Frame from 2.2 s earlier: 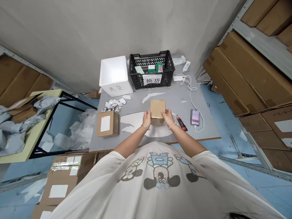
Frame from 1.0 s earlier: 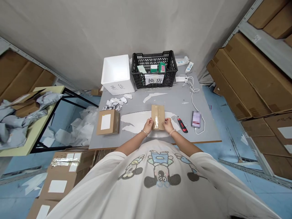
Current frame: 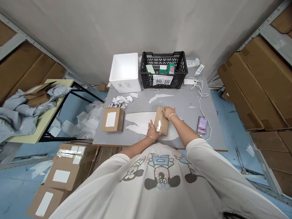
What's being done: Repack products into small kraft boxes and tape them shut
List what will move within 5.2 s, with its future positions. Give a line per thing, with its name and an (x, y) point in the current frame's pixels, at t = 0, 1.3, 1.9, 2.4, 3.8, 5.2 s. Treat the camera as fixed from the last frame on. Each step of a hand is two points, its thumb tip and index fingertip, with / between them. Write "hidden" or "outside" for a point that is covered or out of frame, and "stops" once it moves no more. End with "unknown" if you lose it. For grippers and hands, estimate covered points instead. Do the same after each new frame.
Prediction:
red and black utility knife: hidden (186, 127) (182, 129) (175, 123) (154, 122) (172, 121)
left hand: (164, 134)/(151, 120) (156, 127)/(153, 118) (169, 131)/(170, 115) (165, 131)/(167, 122) (151, 129)/(154, 127) (149, 130)/(153, 127)
right hand: (162, 110)/(163, 110) (185, 132)/(188, 127) (182, 130)/(181, 128) (174, 125)/(173, 122) (157, 123)/(154, 119) (175, 122)/(172, 118)

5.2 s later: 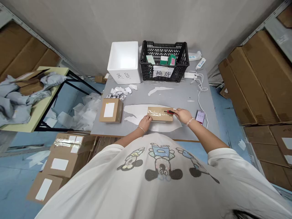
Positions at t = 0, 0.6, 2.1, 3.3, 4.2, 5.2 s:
small taped kraft box: (160, 114) (161, 115) (161, 115) (160, 114) (161, 114) (155, 110)
red and black utility knife: (171, 113) (155, 112) (179, 114) (177, 120) (177, 124) (180, 126)
left hand: (148, 121)/(152, 118) (149, 121)/(152, 118) (148, 121)/(152, 119) (167, 123)/(170, 109) (168, 123)/(170, 110) (155, 103)/(150, 95)
right hand: (174, 114)/(171, 110) (157, 114)/(154, 112) (182, 116)/(176, 115) (177, 119)/(177, 115) (177, 125)/(176, 120) (180, 128)/(179, 126)

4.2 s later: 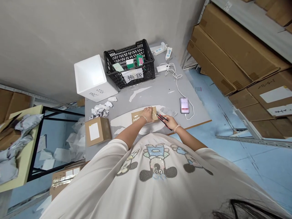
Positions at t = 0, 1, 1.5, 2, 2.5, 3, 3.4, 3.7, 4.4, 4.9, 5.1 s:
small taped kraft box: (145, 116) (139, 114) (139, 114) (143, 117) stops
red and black utility knife: (163, 120) (167, 120) (162, 121) (161, 118) (161, 115) (160, 114) (162, 118) (163, 121) (162, 118) (161, 115) (160, 115)
left hand: (155, 122)/(153, 108) (136, 108)/(129, 101) (144, 122)/(147, 108) (151, 122)/(148, 108) stops
right hand: (163, 120)/(161, 116) (168, 122)/(167, 120) (160, 119)/(161, 120) unknown

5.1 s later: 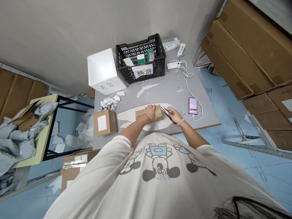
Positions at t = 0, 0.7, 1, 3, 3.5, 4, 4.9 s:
red and black utility knife: (167, 113) (175, 115) (173, 114) (173, 112) stops
left hand: (157, 119)/(156, 107) (152, 115)/(148, 107) (152, 113)/(149, 109) (155, 114)/(143, 106) (147, 109)/(149, 109) (150, 117)/(153, 118) (157, 121)/(152, 108)
right hand: (166, 113)/(166, 111) (176, 117)/(176, 114) (173, 115)/(173, 112) (157, 118)/(157, 115) (158, 115)/(159, 111) (154, 121)/(154, 107) (173, 114)/(176, 109)

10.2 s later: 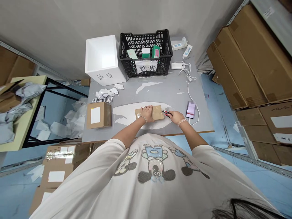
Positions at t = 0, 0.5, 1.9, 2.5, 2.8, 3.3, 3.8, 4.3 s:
red and black utility knife: (168, 114) (169, 117) (155, 109) (148, 107) (148, 106) (148, 107) (151, 116) (160, 134)
left hand: (154, 121)/(153, 107) (154, 122)/(154, 108) (147, 118)/(145, 121) (149, 119)/(145, 107) stops
right hand: (168, 114)/(168, 116) (169, 118)/(169, 119) (154, 109)/(154, 109) (148, 109)/(151, 108) (148, 110)/(150, 108) (148, 115)/(150, 109) (149, 121)/(153, 117) (162, 138)/(162, 136)

